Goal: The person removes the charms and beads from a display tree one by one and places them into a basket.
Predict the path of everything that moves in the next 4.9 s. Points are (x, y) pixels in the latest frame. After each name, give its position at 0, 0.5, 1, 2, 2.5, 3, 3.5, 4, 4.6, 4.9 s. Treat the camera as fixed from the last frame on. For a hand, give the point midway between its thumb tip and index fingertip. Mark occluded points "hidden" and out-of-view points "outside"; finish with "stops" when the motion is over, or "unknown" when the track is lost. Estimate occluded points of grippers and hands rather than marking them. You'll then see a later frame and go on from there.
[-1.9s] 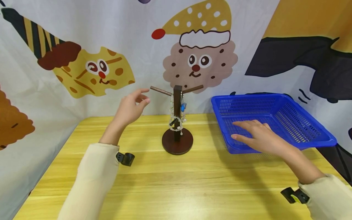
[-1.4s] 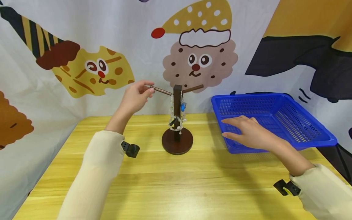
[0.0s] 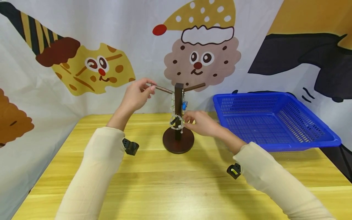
white beaded bracelet: (177, 123) (177, 123) (179, 124) (179, 131) (191, 128) (214, 124) (236, 125) (240, 134) (242, 141) (242, 141)
right hand: (184, 123) (183, 123) (183, 124) (184, 128) (196, 125) (221, 121) (243, 123) (248, 132) (251, 133) (248, 129)

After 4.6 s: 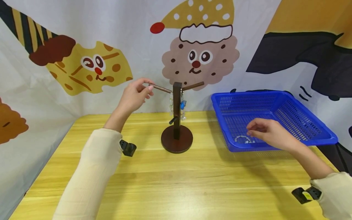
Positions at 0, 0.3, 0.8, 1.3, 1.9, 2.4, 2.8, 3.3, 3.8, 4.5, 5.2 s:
blue charm keychain: (183, 104) (183, 104) (183, 104) (183, 104) (183, 104) (183, 104) (183, 104) (183, 104) (187, 104) (193, 104) (200, 102)
right hand: (249, 132) (247, 128) (235, 123) (219, 117) (199, 112) (188, 107) (182, 106) (182, 106) (185, 106) (192, 106) (199, 104)

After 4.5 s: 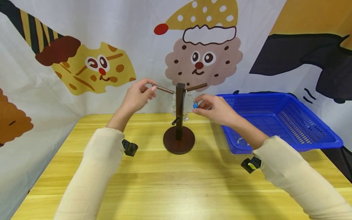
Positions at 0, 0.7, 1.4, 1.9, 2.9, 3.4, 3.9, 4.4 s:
blue charm keychain: (195, 105) (203, 103) (208, 101) (213, 100) (224, 105) (234, 113) (244, 127) (242, 142)
right hand: (195, 107) (202, 105) (207, 105) (212, 104) (222, 106) (234, 114) (242, 129) (242, 137)

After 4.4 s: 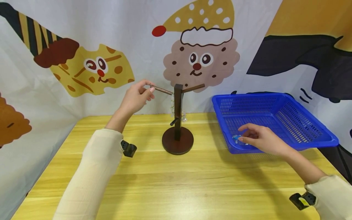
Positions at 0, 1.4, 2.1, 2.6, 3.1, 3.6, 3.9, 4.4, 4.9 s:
left hand: (156, 87) (156, 87) (155, 87) (155, 89) (168, 118) (174, 125) (174, 124) (173, 125) (166, 121)
right hand: (239, 136) (212, 109) (202, 89) (203, 88) (203, 88) (203, 88) (203, 89) (204, 90) (200, 94)

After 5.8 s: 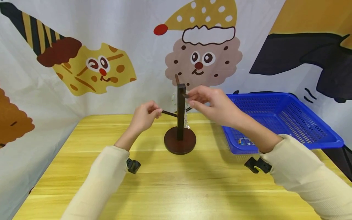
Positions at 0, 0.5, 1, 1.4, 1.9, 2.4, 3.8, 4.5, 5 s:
white beaded bracelet with pendant: (186, 121) (186, 121) (186, 121) (186, 121) (186, 121) (182, 122) (185, 124) (190, 122) (194, 120)
right hand: (189, 101) (182, 103) (185, 109) (189, 121) (189, 126) (186, 128) (187, 126) (191, 124) (195, 122)

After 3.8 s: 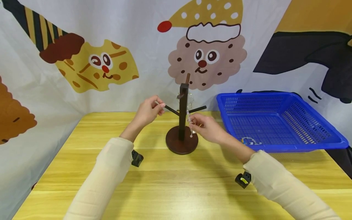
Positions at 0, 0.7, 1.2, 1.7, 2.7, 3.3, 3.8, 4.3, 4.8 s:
white beaded bracelet with pendant: (190, 123) (194, 121) (199, 119) (203, 118) (213, 115) (227, 114) (238, 121) (242, 132) (250, 141)
right hand: (190, 125) (194, 123) (198, 121) (203, 119) (214, 117) (231, 116) (245, 123) (248, 134) (249, 135)

